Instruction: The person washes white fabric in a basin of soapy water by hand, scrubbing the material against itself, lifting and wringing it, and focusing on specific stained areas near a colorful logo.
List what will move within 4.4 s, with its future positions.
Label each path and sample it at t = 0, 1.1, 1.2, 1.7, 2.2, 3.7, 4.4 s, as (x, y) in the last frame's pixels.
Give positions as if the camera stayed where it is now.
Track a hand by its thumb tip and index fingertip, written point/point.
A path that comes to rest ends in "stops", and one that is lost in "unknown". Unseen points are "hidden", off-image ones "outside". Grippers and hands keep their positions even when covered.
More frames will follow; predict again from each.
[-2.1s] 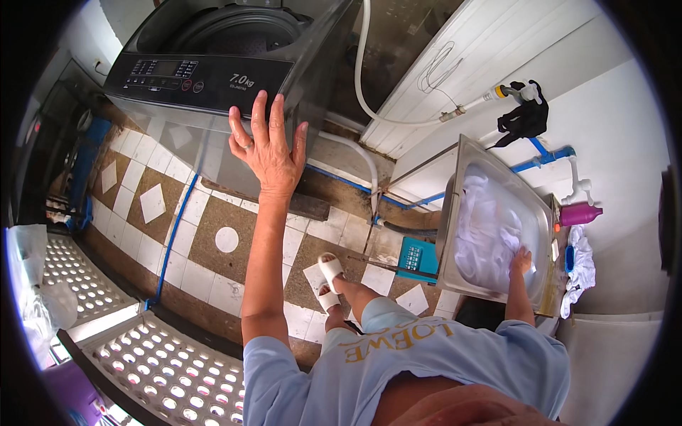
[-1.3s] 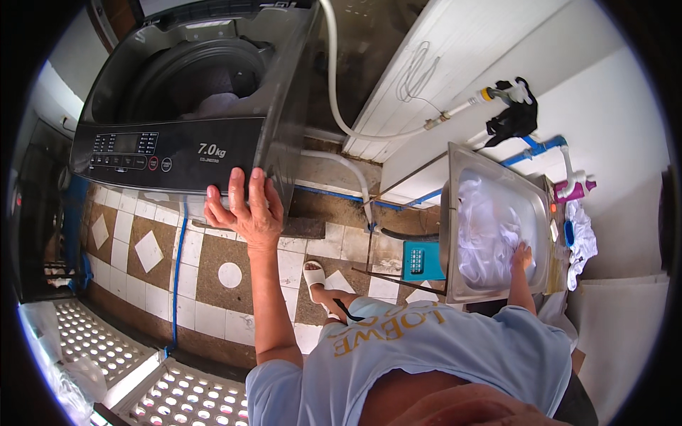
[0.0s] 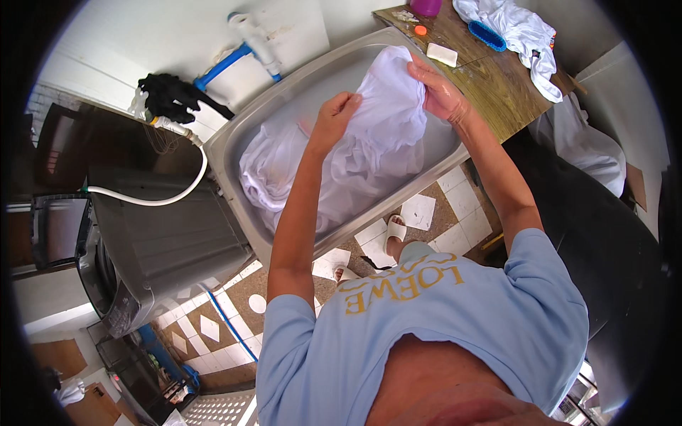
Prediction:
white T-shirt with colorful logo: (384, 112) (394, 128) (403, 127) (390, 139) (381, 138) (383, 88) (390, 77)
left hand: (357, 99)/(358, 98) (402, 84)/(394, 83) (413, 90)/(403, 89) (380, 78)/(373, 85) (392, 76)/(383, 83) (355, 29)/(358, 38) (361, 11)/(361, 18)
right hand: (410, 63)/(390, 55) (390, 81)/(378, 79) (392, 82)/(381, 78) (384, 82)/(373, 84) (375, 76)/(367, 81) (418, 34)/(402, 28) (424, 19)/(406, 17)

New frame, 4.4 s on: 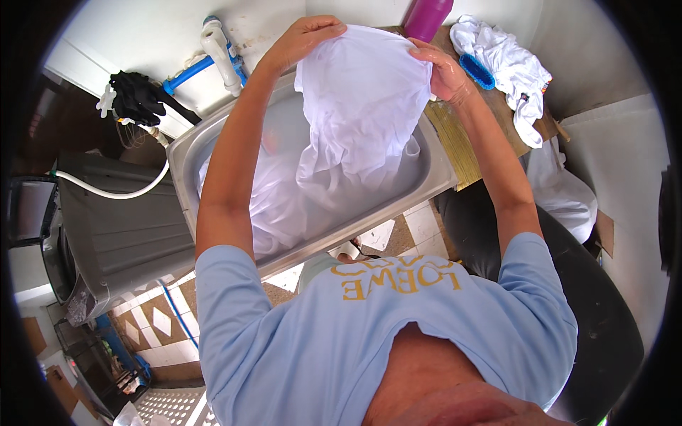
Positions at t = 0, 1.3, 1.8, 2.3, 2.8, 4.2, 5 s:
white T-shirt with colorful logo: (360, 106) (373, 104) (370, 103) (362, 111) (365, 138) (341, 143) (345, 149)
left hand: (344, 31)/(343, 38) (356, 61)/(353, 57) (348, 51)/(352, 56) (345, 60)/(350, 60) (346, 115)/(345, 103) (336, 88)/(321, 100) (374, 99)/(362, 105)
right hand: (411, 50)/(392, 43) (445, 53)/(429, 44) (436, 64)/(424, 45) (427, 65)/(418, 57) (381, 98)/(382, 97) (367, 91)/(359, 96) (361, 98)/(353, 97)

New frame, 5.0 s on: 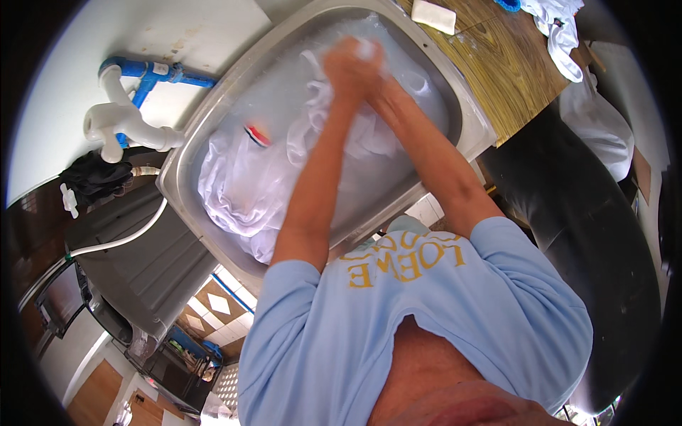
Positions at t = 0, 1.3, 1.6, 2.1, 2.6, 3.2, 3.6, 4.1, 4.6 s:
white T-shirt with colorful logo: (352, 112) (331, 121) (328, 118) (317, 126) (318, 126) (350, 123) (360, 137) (396, 90) (404, 89)
left hand: (371, 44)/(357, 56) (224, 124)/(227, 116) (199, 128)/(213, 116) (222, 144)/(221, 138) (222, 155)/(219, 153) (209, 160)/(235, 118) (280, 95)/(312, 71) (303, 153)/(302, 137) (308, 173)/(302, 158)
right hand: (354, 44)/(344, 45) (412, 64)/(411, 65) (422, 37)/(413, 37) (375, 81)/(406, 44) (408, 43)/(403, 35) (419, 34)/(413, 33) (337, 66)/(326, 71) outside outside

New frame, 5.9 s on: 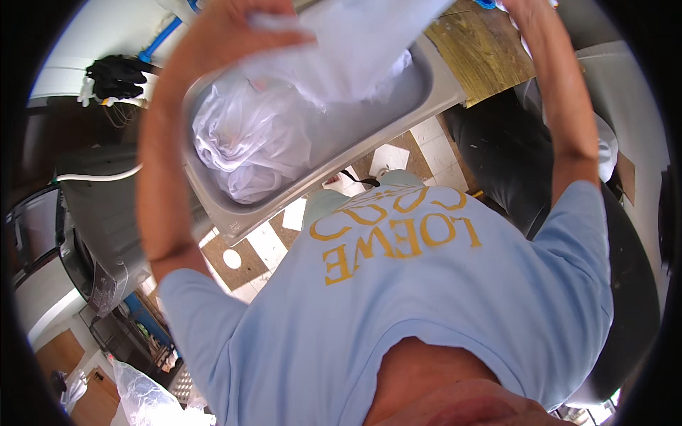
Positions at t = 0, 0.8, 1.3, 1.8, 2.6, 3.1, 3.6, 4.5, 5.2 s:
white T-shirt with colorful logo: (346, 48) (339, 65) (337, 71) (343, 72) (342, 66) (342, 69) (341, 45) (347, 51) (342, 48)

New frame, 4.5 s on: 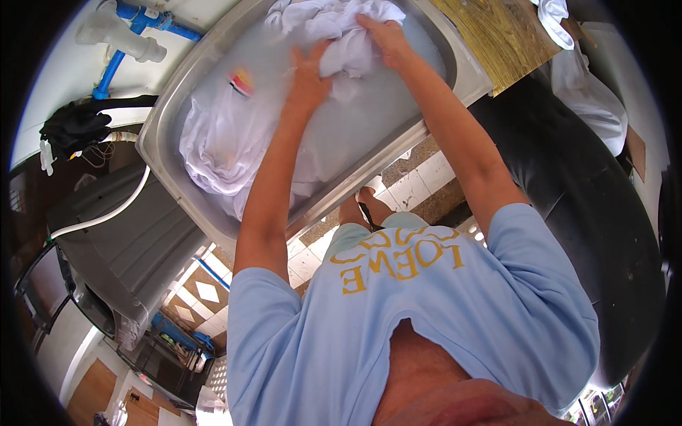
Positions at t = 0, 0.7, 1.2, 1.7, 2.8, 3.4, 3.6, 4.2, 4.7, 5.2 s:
white T-shirt with colorful logo: (339, 34) (335, 33) (329, 37) (341, 65) (346, 20) (331, 53) (340, 62) (329, 37) outside outside
left hand: (341, 68)/(326, 43) (356, 26)/(348, 31) (341, 46)/(335, 27) (289, 28)/(277, 30) outside (233, 45)/(236, 36) (297, 37)/(289, 25) (246, 16)/(255, 6) unknown
right hand: (360, 19)/(358, 22) (345, 25)/(331, 27) (356, 30)/(372, 25) (348, 1)/(363, 5) outside outside (331, 20)/(332, 11) outside unknown

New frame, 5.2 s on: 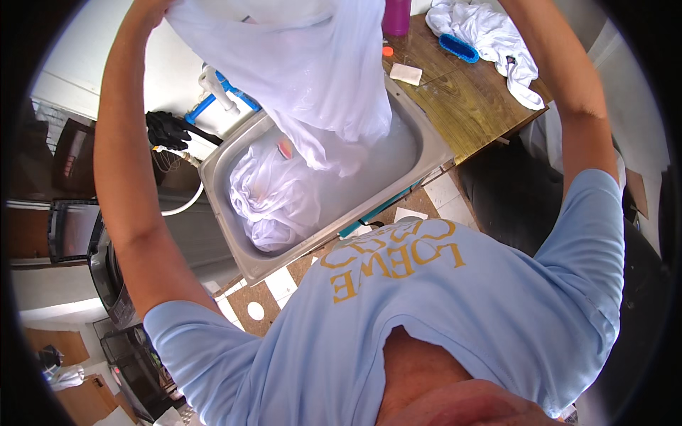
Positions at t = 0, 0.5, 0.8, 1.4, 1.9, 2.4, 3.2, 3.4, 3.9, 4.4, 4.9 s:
white T-shirt with colorful logo: (314, 69) (345, 139) (346, 160) (350, 138) (348, 148) (352, 158) (356, 97) (347, 114) (339, 121) (355, 87) (343, 122)
left hand: outside (321, 113)/(318, 102) (338, 129)/(336, 115) (347, 104)/(340, 104) (328, 110)/(325, 109) (335, 123)/(330, 113) (336, 110)/(325, 101) (332, 92)/(320, 78) (327, 133)/(307, 102) (327, 105)/(311, 96) (325, 132)/(306, 111)
right hand: outside (348, 107)/(350, 96) (351, 123)/(345, 106) (349, 103)/(341, 103) (360, 99)/(356, 105) (349, 119)/(344, 106) unknown

